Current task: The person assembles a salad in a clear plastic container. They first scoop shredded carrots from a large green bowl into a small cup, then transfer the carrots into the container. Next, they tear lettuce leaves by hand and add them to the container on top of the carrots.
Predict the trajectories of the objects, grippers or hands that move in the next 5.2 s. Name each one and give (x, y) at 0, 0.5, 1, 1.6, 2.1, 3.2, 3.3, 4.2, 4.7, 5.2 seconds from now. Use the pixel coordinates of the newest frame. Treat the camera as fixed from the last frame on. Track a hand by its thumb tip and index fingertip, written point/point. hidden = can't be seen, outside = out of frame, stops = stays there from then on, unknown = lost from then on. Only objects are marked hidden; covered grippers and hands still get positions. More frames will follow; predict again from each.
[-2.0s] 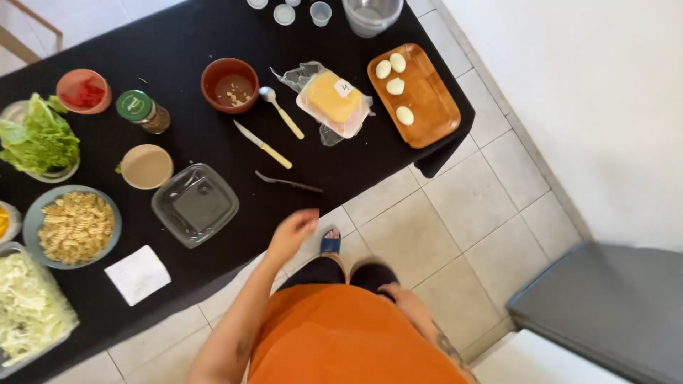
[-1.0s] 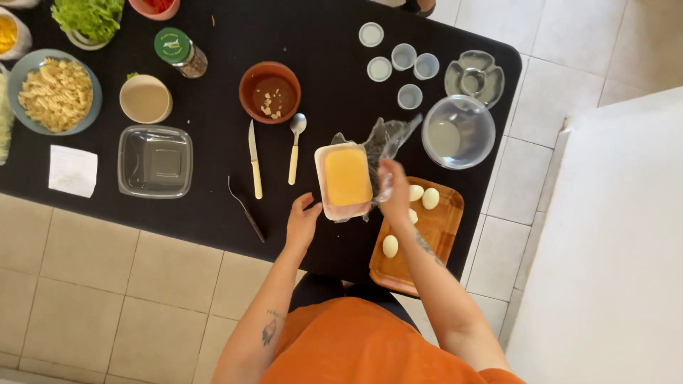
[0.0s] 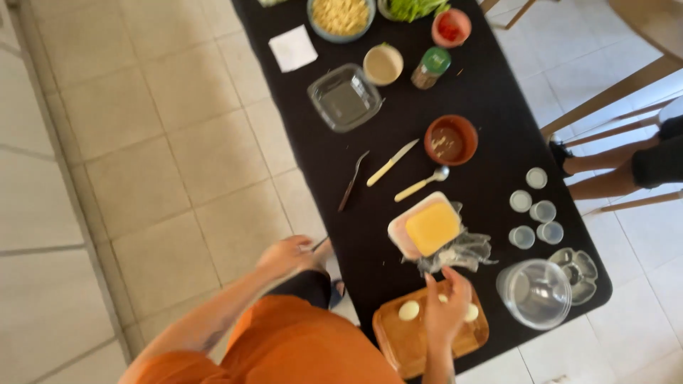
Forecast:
clear plastic container: (345, 97) (345, 97) (340, 85) (292, 7) (270, 29) outside outside outside outside outside
left hand: (310, 254)/(310, 242) (198, 342)/(200, 335) (200, 115)/(210, 120) outside (171, 57)/(174, 69) outside outside outside outside outside
right hand: (430, 276)/(446, 267) (289, 228)/(296, 241) (339, 106)/(348, 110) (295, 5)/outside (250, 26)/(261, 31) outside outside outside outside outside

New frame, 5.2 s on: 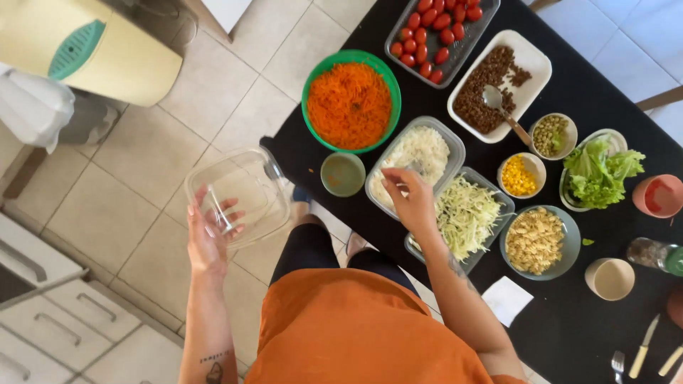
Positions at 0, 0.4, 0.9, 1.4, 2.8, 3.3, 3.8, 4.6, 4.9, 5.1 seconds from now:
clear plastic container: (239, 197) (195, 126) (175, 110) (160, 106) (149, 98) (150, 97) (156, 92) (172, 95) (172, 94) (165, 97)
handful of shredded carrots: hidden hidden hidden hidden (340, 125) (346, 113) (343, 124) (333, 166) (328, 166) (320, 165)
left hand: (187, 206)/(202, 189) (136, 96)/(165, 97) (121, 72)/(153, 79) (99, 71)/(137, 79) (83, 57)/(123, 60) (92, 54)/(132, 60) (99, 49)/(140, 57) (125, 50)/(162, 58) (121, 50)/(161, 58) (113, 52)/(152, 61)
right hand: (380, 181)/(383, 171) (311, 87)/(345, 71) (313, 90)/(343, 70) (319, 110)/(342, 84) (335, 131)/(347, 113) (340, 123)/(352, 105) (331, 134)/(350, 114) (326, 184)/(335, 165) (331, 182)/(336, 166) (332, 137)/(338, 122)

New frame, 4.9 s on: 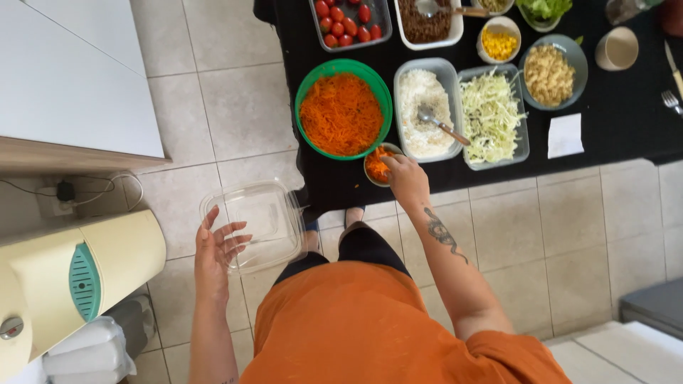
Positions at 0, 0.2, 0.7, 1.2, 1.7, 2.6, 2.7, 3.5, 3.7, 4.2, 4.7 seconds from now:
clear plastic container: (252, 224) (249, 231) (238, 249) (240, 242) (254, 224) (264, 220) (266, 220) (263, 221) (258, 229) (238, 248) (238, 243)
handful of shredded carrots: hidden hidden hidden (345, 120) (387, 156) (380, 163) (381, 163) hidden hidden hidden hidden
left hand: (200, 229)/(215, 209) (196, 236)/(212, 217) (188, 261)/(201, 239) (189, 253)/(204, 232) (202, 227)/(217, 209) (216, 220)/(229, 202) (218, 220)/(230, 202) (212, 220)/(226, 203) (206, 231)/(220, 214) (189, 261)/(201, 240) (188, 253)/(202, 232)
right hand: (389, 175)/(381, 160) (364, 143)/(359, 129) (333, 142)/(335, 113) (349, 129)/(343, 114) (388, 168)/(387, 148) (388, 168)/(382, 156) (383, 168)/(378, 156) (386, 171)/(382, 162) (373, 143)/(370, 140) (345, 127)/(344, 106) (356, 131)/(348, 125)

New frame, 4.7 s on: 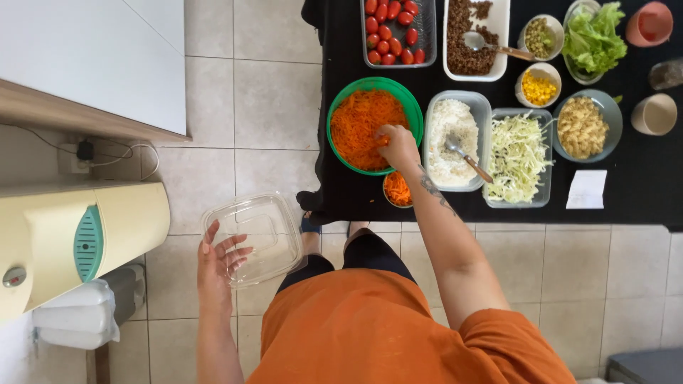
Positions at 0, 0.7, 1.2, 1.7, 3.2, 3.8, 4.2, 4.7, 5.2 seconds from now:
clear plastic container: (252, 239) (275, 222) (280, 222) (284, 221) (267, 228) (263, 235) (274, 222) (284, 220) (282, 226)
handful of shredded carrots: (383, 141) (409, 183) (405, 181) hidden hidden hidden hidden hidden hidden
pinch of shredded carrots: hidden hidden hidden hidden hidden (377, 145) (421, 179) (403, 186) hidden
left hand: (204, 242)/(219, 222) (229, 215)/(244, 197) (234, 215)/(249, 199) (238, 215)/(252, 197) (217, 227)/(231, 209) (215, 236)/(230, 218) (227, 216)/(242, 200) (239, 213)/(253, 196) (238, 216)/(251, 200)
right hand: (383, 148)/(376, 140) (406, 188)/(406, 172) (401, 194)/(398, 182) (403, 181)/(402, 170) (380, 152)/(379, 138) (378, 149)/(370, 146) (415, 182)/(412, 174) (403, 193)/(399, 183) (410, 201)/(403, 190)

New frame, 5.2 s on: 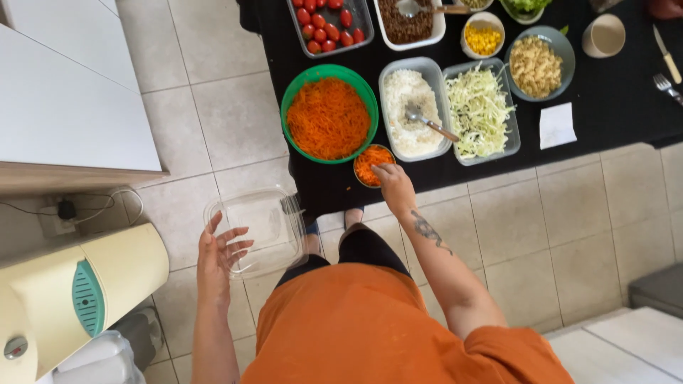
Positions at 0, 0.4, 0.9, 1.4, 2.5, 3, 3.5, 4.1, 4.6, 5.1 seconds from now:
clear plastic container: (255, 231) (256, 229) (255, 229) (253, 226) (238, 246) (236, 239) (242, 230) (260, 225) stops
pinch of shredded carrots: hidden hidden hidden hidden (332, 127) (340, 124) (385, 160) (371, 164) hidden hidden
left hand: (205, 232)/(219, 214) (204, 230)/(218, 212) (205, 231)/(217, 212) (203, 229)/(217, 211) (180, 259)/(196, 237) (175, 250)/(193, 228) (189, 233)/(205, 213) (209, 222)/(225, 205) stops
right hand: (383, 177)/(374, 168) (378, 163)/(371, 155) (365, 174)/(358, 170) (379, 163)/(368, 153) (330, 134)/(326, 127) (333, 130)/(332, 121) (380, 162)/(380, 152) (371, 169)/(365, 163) (379, 165)/(374, 161) (375, 156)/(372, 150)

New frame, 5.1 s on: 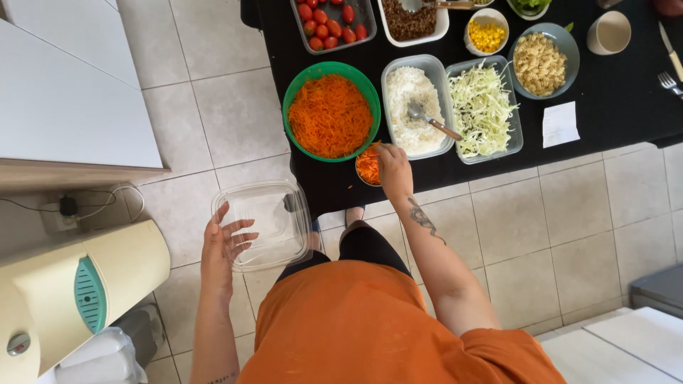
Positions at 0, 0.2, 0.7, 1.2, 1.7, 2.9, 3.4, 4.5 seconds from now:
left hand: (211, 222)/(226, 205) (211, 222)/(227, 205) (212, 220)/(226, 203) (216, 217)/(228, 201) (211, 221)/(225, 203) (209, 226)/(223, 208) (227, 209)/(239, 195) (221, 225)/(232, 207)
right hand: (378, 156)/(375, 150) (378, 159)/(372, 151) (377, 182)/(367, 173) (387, 156)/(377, 148) (383, 163)/(374, 156) (413, 171)/(412, 163) (432, 322)/(436, 318) (397, 185)/(401, 174)

